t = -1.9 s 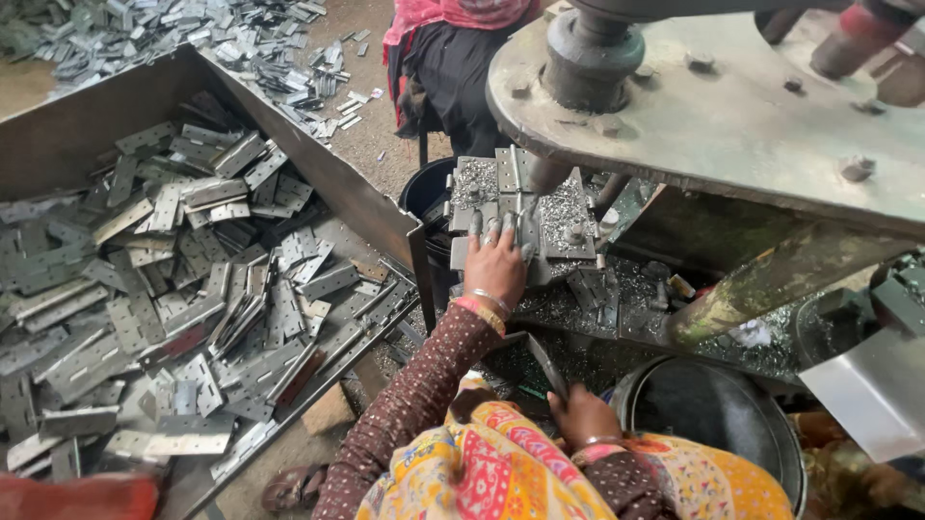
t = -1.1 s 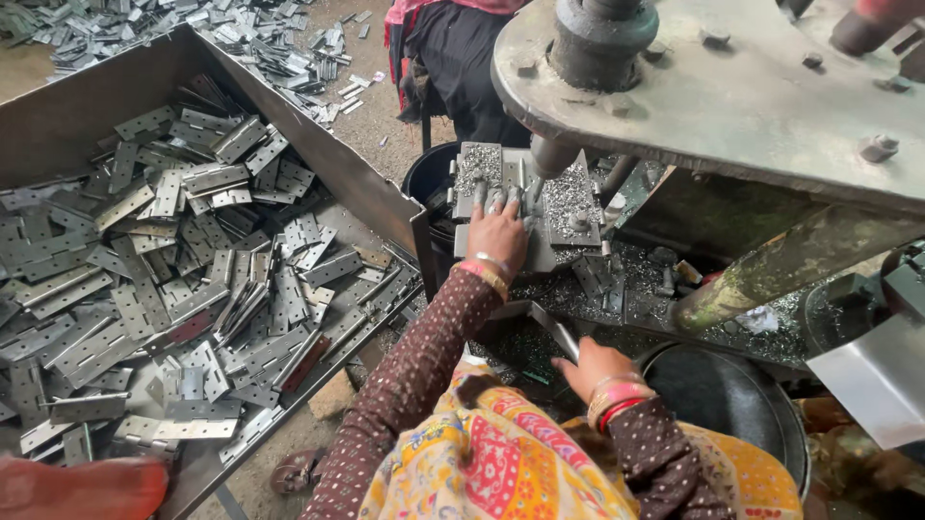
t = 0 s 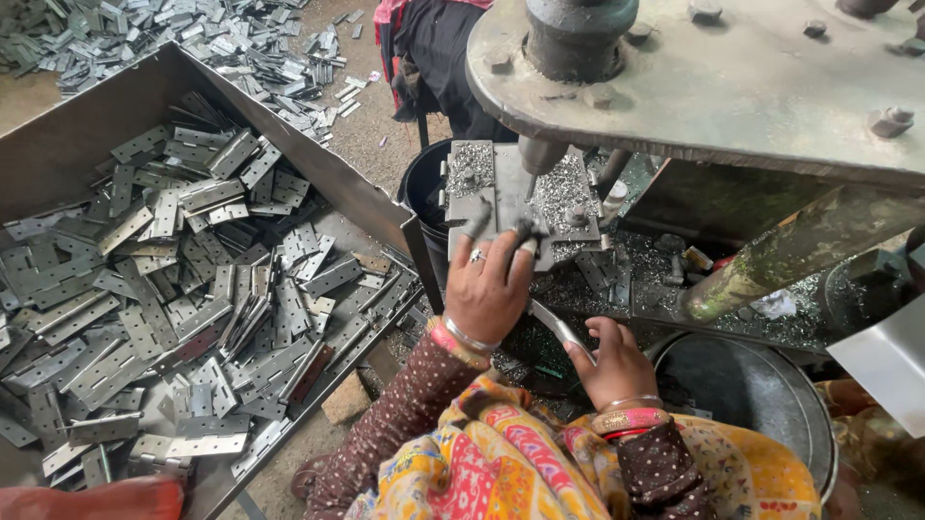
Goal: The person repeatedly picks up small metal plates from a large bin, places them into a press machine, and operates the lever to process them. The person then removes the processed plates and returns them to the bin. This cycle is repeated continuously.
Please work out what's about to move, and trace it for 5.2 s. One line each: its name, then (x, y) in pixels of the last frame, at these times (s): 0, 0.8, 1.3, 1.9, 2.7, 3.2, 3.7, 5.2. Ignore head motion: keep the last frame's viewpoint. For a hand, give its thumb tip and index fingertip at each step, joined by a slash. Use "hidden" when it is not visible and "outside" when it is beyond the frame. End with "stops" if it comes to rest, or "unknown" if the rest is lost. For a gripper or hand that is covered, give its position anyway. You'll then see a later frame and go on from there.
bent metal press lever: (559, 328) (553, 337) (555, 337) (554, 339) (554, 348) stops
steel hinge plate: (503, 234) (516, 230) (511, 215) (513, 189) (502, 184) (502, 184) (502, 184) (507, 151)
steel hinge plate: (305, 374) (305, 374) (305, 374) (305, 374) (305, 374) (301, 374) (466, 230) (516, 205)
left hand: (528, 259)/(523, 256) (524, 268)/(509, 257) (514, 247)/(511, 244) (514, 228)/(516, 223) (509, 261)/(510, 243) (289, 374)/(290, 367) (473, 268)/(469, 240) (519, 252)/(513, 245)
right hand: (570, 344)/(592, 323) (558, 374)/(585, 367) (556, 371)/(582, 365) (559, 370)/(582, 364) (556, 388)/(582, 388) (569, 381)/(600, 386) (564, 381)/(592, 378) (557, 385)/(582, 381)

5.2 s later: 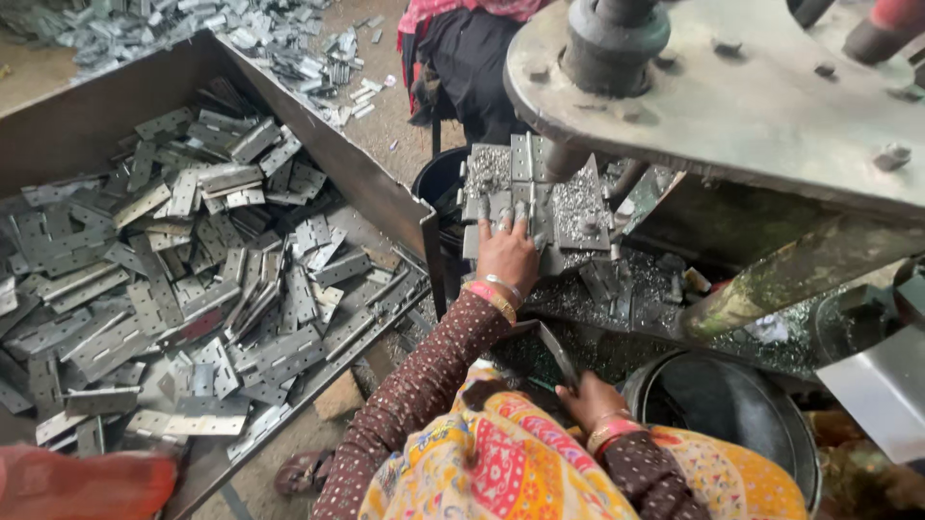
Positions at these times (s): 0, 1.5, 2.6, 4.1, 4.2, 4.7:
steel hinge plate: (530, 211) (548, 279) (534, 232) (526, 218) (529, 208) (529, 197)
left hand: (531, 255)/(524, 249) (534, 307)/(538, 288) (541, 265)/(526, 253) (530, 241)/(532, 235) (531, 236)/(532, 234) (532, 236)/(521, 238)
right hand: (554, 390)/(578, 388) (569, 357)/(589, 359) (565, 371)/(590, 374) (559, 374)/(585, 372) stops

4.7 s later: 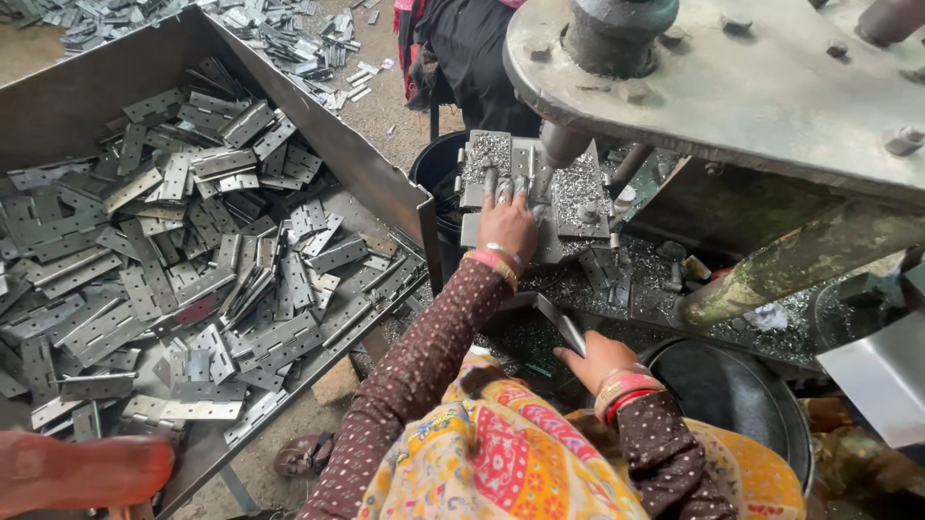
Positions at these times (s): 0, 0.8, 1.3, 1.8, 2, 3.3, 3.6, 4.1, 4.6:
bent metal press lever: (561, 324) (571, 328) (562, 333) (561, 334) (564, 332) (559, 338) (559, 343) (564, 338) (562, 335)
steel hinge plate: (530, 178) (534, 169) (534, 169) (534, 169) (534, 169) (535, 159) (536, 139) hidden hidden
steel hinge plate: (286, 339) (259, 341) (289, 322) (505, 224) (522, 235) (538, 216) (537, 194) (538, 182) (536, 182)
left hand: (533, 218)/(523, 220) (287, 334)/(277, 304) (308, 321)/(308, 314) (532, 262)/(512, 223) (540, 274)/(512, 226) (535, 248)/(528, 241) (545, 228)/(535, 221) (538, 210)/(554, 195) (539, 223)/(539, 217)
right hand: (560, 359)/(587, 357) (576, 365)/(604, 373) (565, 365)/(591, 373) stops

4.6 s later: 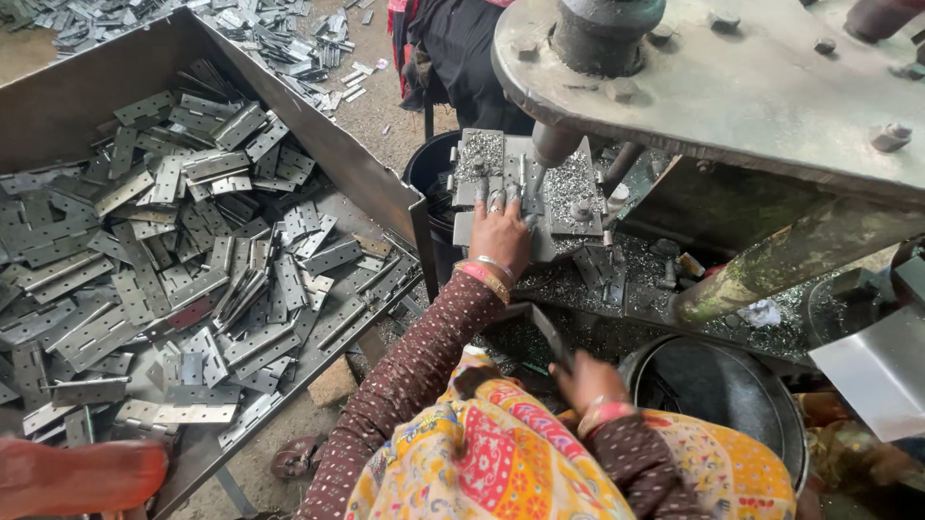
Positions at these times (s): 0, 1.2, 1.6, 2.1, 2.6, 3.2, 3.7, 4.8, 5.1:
bent metal press lever: (551, 337) (563, 323) (562, 324) (561, 328) (547, 345) (551, 331) (553, 332) (573, 331) (570, 336)
steel hinge plate: (522, 185) (546, 266) (512, 210) (533, 234) (523, 216) (523, 201) (524, 185) (530, 173) (530, 173)
left hand: (526, 225)/(526, 220) (539, 293)/(536, 273) (533, 247)/(540, 224) (544, 264)/(533, 231) (525, 253)/(518, 241) (527, 231)/(533, 217) (530, 227)/(521, 226) (293, 288)/(281, 281) (302, 302)/(298, 298)
right hand: (554, 367)/(576, 367) (573, 338)/(592, 332) (574, 339)/(591, 339) (565, 346)/(586, 343) (553, 375)/(572, 367) (556, 363)/(580, 360) (556, 364)/(581, 362) (578, 372)/(602, 378) (572, 371)/(597, 377)

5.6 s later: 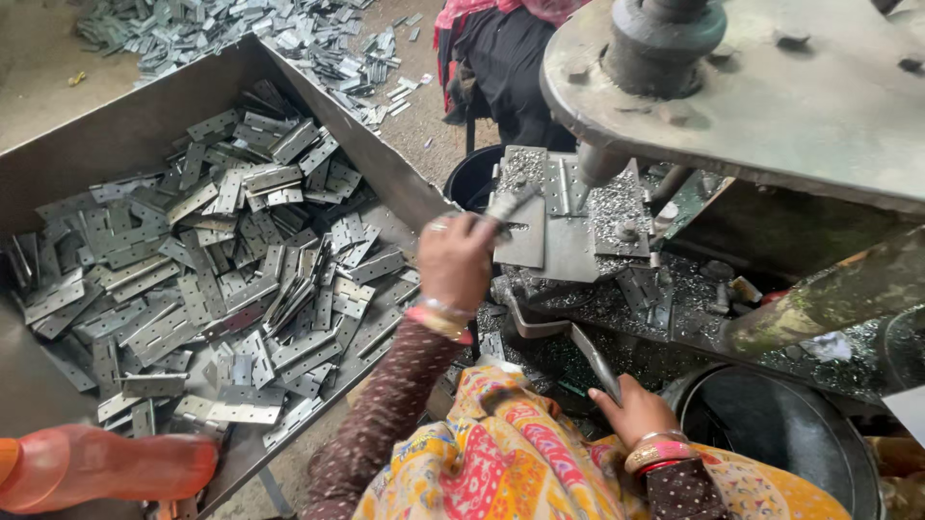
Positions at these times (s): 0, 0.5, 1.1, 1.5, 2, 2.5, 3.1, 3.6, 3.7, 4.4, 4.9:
steel hinge plate: (564, 188) (564, 188) (568, 170) (572, 159) hidden hidden hidden hidden hidden hidden hidden
steel hinge plate: (506, 207) (555, 249) (566, 225) (570, 212) (566, 198) (569, 178) (577, 267) (548, 219) (551, 238) (570, 227) (568, 212)
left hand: (481, 240)/(490, 222) (550, 288)/(533, 266) (558, 275)/(554, 260) (566, 250)/(560, 247) (567, 232)/(570, 230) (572, 214)/(562, 214) (564, 308)/(572, 282) (572, 249)/(565, 240) (568, 253)/(558, 236) (582, 261)/(562, 242) (572, 248)/(561, 246)
right hand: (592, 392)/(620, 399) (591, 385)/(622, 385) (588, 398)/(610, 401) (593, 393)/(616, 392) (592, 388)/(619, 396) (596, 382)/(623, 385) (593, 377)/(626, 380) (594, 378)/(626, 382) (594, 378)/(626, 381) (595, 393)/(618, 397) (595, 394)/(618, 390)

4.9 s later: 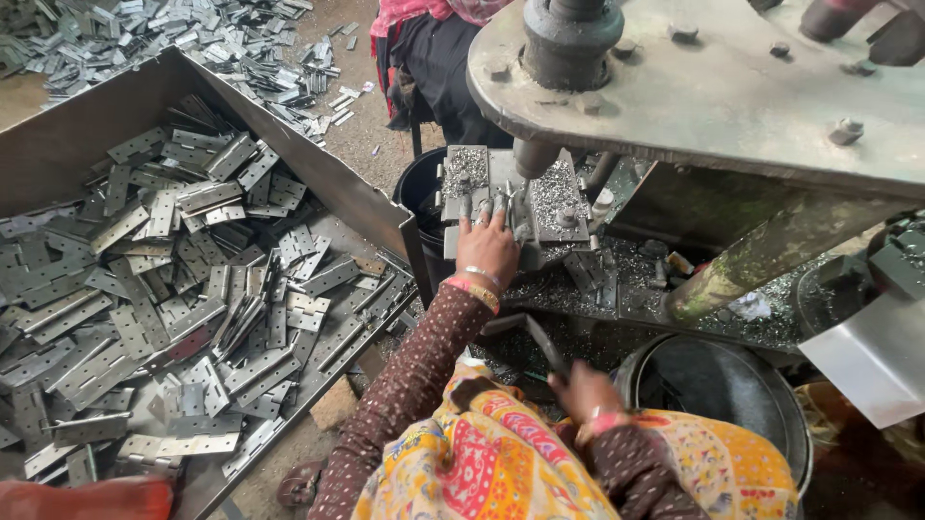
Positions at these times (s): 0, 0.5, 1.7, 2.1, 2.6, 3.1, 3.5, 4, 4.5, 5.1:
bent metal press lever: (545, 345) (545, 342) (562, 340) (561, 344) (553, 345) (553, 339) (553, 328) (549, 346) stops
steel hinge plate: (509, 208) (508, 195) (513, 179) (513, 179) (513, 179) (513, 179) (513, 179) (512, 162) (513, 152) hidden
steel hinge plate: (275, 289) (275, 289) (255, 275) (261, 275) (405, 209) (490, 223) (517, 225) (517, 217) (517, 204) (510, 195)
left hand: (515, 241)/(505, 240) (508, 226)/(501, 235) (271, 285)/(251, 279) (262, 289)/(264, 288) (376, 223)/(375, 225) (486, 256)/(470, 231) (521, 266)/(520, 257) (517, 263)/(511, 253) (520, 245)/(515, 241) (514, 233)/(517, 227)
right hand: (552, 378)/(572, 372) (548, 374)/(571, 372) (565, 375)/(590, 376) (567, 380)/(593, 386) (556, 377)/(583, 379) (555, 372)/(583, 372) (555, 357)/(586, 360) (556, 376)/(578, 371) stops

